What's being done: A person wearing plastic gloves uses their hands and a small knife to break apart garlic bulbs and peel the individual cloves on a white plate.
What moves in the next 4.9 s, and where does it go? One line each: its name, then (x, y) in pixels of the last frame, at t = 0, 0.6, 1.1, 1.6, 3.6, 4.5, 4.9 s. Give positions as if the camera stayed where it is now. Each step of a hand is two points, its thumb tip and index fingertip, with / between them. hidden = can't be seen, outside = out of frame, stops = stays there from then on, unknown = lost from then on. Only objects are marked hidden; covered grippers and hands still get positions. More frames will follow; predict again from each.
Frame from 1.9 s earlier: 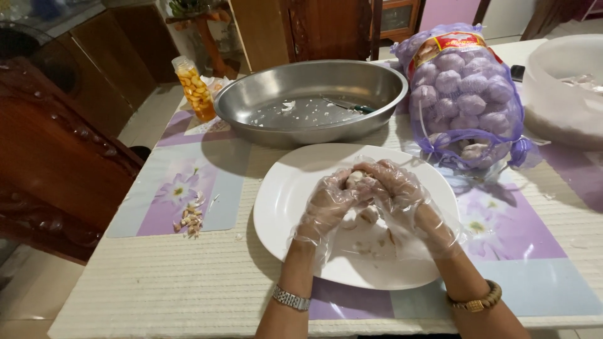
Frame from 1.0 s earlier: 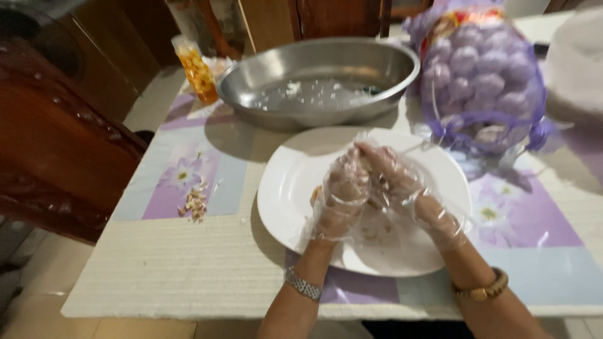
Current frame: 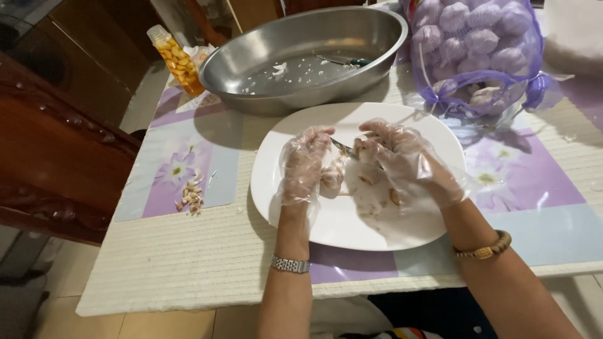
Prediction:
garlic bulb: (364, 148) (360, 139) (368, 140) (370, 140) (373, 136) (360, 139) (365, 141)
left hand: (335, 136)/(338, 132) (355, 145)/(351, 137) (369, 150)/(369, 140) (357, 156)/(365, 152) (369, 150)/(370, 136) (365, 138)/(366, 134) (358, 150)/(355, 143)
right hand: (361, 145)/(353, 132) (353, 146)/(351, 127) (361, 150)/(357, 128) (369, 139)/(371, 131) (373, 128)/(369, 140) (380, 119)/(378, 129) (371, 134)/(369, 140)

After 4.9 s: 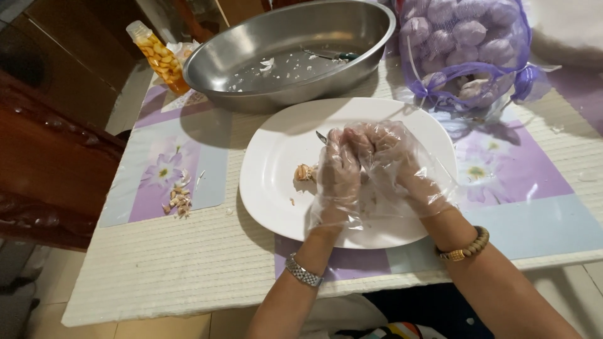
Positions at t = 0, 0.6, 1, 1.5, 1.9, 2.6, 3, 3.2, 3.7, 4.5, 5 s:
garlic bulb: (352, 141) (353, 145) (353, 144) (370, 150) (370, 150) (370, 150) (370, 150) (370, 150) (370, 150) (370, 150) hidden
small green-handled knife: (323, 138) (323, 138) (323, 138) (323, 138) (323, 138) (323, 138) (323, 138) (323, 138) (366, 168) (366, 118) (350, 149)
garlic clove: hidden hidden hidden (347, 140) (339, 138) (333, 145) (336, 152) (331, 149) (327, 148) (322, 145) (326, 140)
left hand: (347, 149)/(343, 142) (340, 140)/(354, 140) (333, 141)/(351, 144) (351, 140)/(351, 131) (334, 140)/(339, 138) (346, 149)/(346, 141) (335, 140)/(340, 137) (327, 136)/(336, 136) (323, 140)/(328, 127) (316, 136)/(314, 127) (331, 130)/(321, 120)
right hand: (360, 133)/(358, 139) (347, 135)/(349, 150) (346, 131)/(354, 148) (386, 107)/(381, 124) (399, 124)/(390, 129) (346, 149)/(337, 135) (363, 145)/(351, 124) (365, 143)/(356, 121) (377, 154)/(368, 128) (377, 125)/(367, 109) (358, 157)/(345, 131)

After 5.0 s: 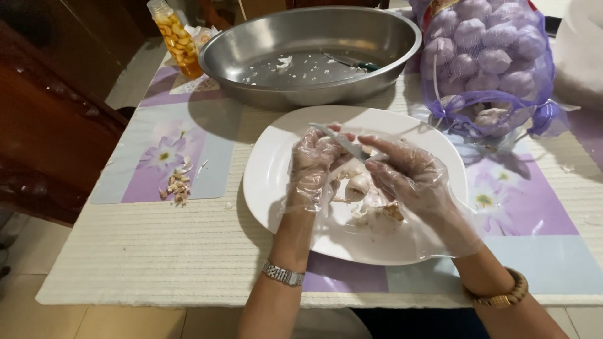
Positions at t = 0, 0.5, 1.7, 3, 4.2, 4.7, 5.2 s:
small green-handled knife: (363, 156) (357, 154) (363, 147) (365, 150) (386, 160) (386, 153) (377, 147)
garlic clove: (337, 144) (344, 145) (357, 153) (358, 139) (371, 140) (369, 140) (360, 141)
left hand: (345, 135)/(336, 123) (355, 140)/(351, 130) (350, 145)/(356, 134) (354, 147)/(361, 137) (371, 137)/(360, 130) (366, 146)/(362, 132) (353, 145)/(355, 132)
right hand: (371, 165)/(361, 138) (361, 168)/(351, 140) (383, 158)/(363, 141) (376, 162)/(366, 138) (387, 154)/(393, 174) (397, 153)/(376, 134) (395, 156)/(373, 139)

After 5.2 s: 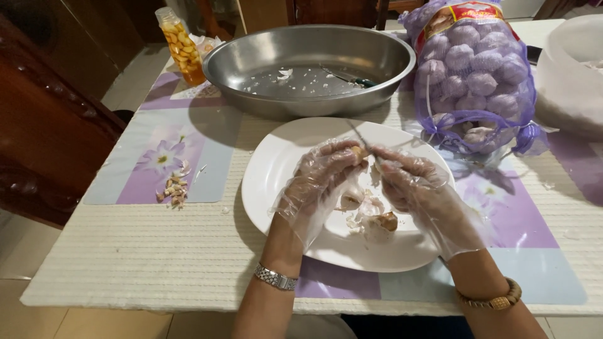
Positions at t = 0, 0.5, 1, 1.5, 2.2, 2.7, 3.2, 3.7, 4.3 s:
small green-handled knife: (375, 158) (379, 159) (360, 164) (372, 157) (377, 161) (369, 160) stops
left hand: (352, 156)/(353, 143) (350, 153)/(349, 142) (350, 150)/(346, 143) (352, 149)/(351, 147) (357, 154)/(352, 140) (365, 160)/(357, 143) (362, 156)/(355, 140) (359, 156)/(353, 140) (357, 150)/(355, 138)
right hand: (391, 168)/(370, 151) (388, 170)/(376, 143) (371, 180)/(355, 152) (386, 166)/(373, 144) (387, 170)/(372, 142) (379, 173)/(367, 146) stops

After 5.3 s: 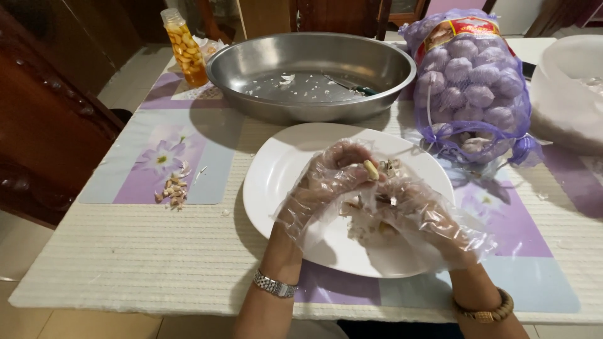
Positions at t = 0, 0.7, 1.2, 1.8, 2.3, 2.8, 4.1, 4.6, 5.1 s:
small green-handled knife: (384, 199) (394, 199) (394, 199) (394, 199) (371, 194) (392, 169) (387, 162) (397, 160) (384, 172)
garlic clove: (371, 169) (380, 178) (376, 178) (373, 180) (361, 167) (365, 167) (371, 162) (373, 168) (367, 167)
left hand: (374, 172)/(372, 154) (381, 181)/(377, 170) (375, 182)/(367, 170) (377, 181)/(370, 170) (362, 164)/(364, 155) (361, 162)/(366, 153) (367, 159)/(364, 152) (368, 170)/(372, 155) (367, 162)/(366, 155)
right hand: (383, 181)/(373, 167) (408, 181)/(392, 171) (381, 188)/(380, 179) (392, 190)/(381, 173) (377, 179)/(370, 165) (387, 177)/(385, 150) (395, 183)/(382, 160) (403, 178)/(393, 154) (386, 193)/(378, 167)

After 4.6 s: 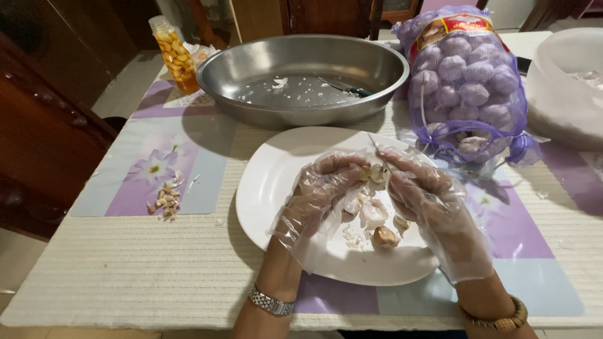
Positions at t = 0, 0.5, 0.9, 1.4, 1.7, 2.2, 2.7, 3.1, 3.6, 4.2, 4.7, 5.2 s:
small green-handled knife: (386, 166) (372, 180) (369, 176) (377, 175) (381, 175) (378, 180) (364, 189) (364, 186) (374, 179) hidden hidden (392, 213)
garlic clove: (364, 173) (359, 172) (361, 174) (364, 177) (369, 186) (362, 174) (355, 178) (358, 179) (364, 191) (367, 187) (372, 191) (374, 190)
left hand: (359, 175)/(363, 160) (358, 167)/(357, 160) (353, 165)/(350, 161) (363, 174)/(365, 163) (362, 186)/(369, 168) (358, 170)/(358, 162) (338, 181)/(343, 165) (354, 180)/(350, 162) (364, 193)/(366, 178) (364, 196)/(367, 175) (347, 187)/(369, 180) (357, 213)/(384, 179)
right hand: (395, 183)/(385, 157) (378, 198)/(368, 172) (383, 198)/(375, 176) (395, 193)/(380, 174) (398, 189)/(383, 166) (390, 197)/(373, 165) (378, 207)/(363, 183) (390, 201)/(372, 185) (393, 196)/(387, 176) (387, 183)/(375, 170) (377, 198)/(373, 182) (393, 192)/(377, 179)

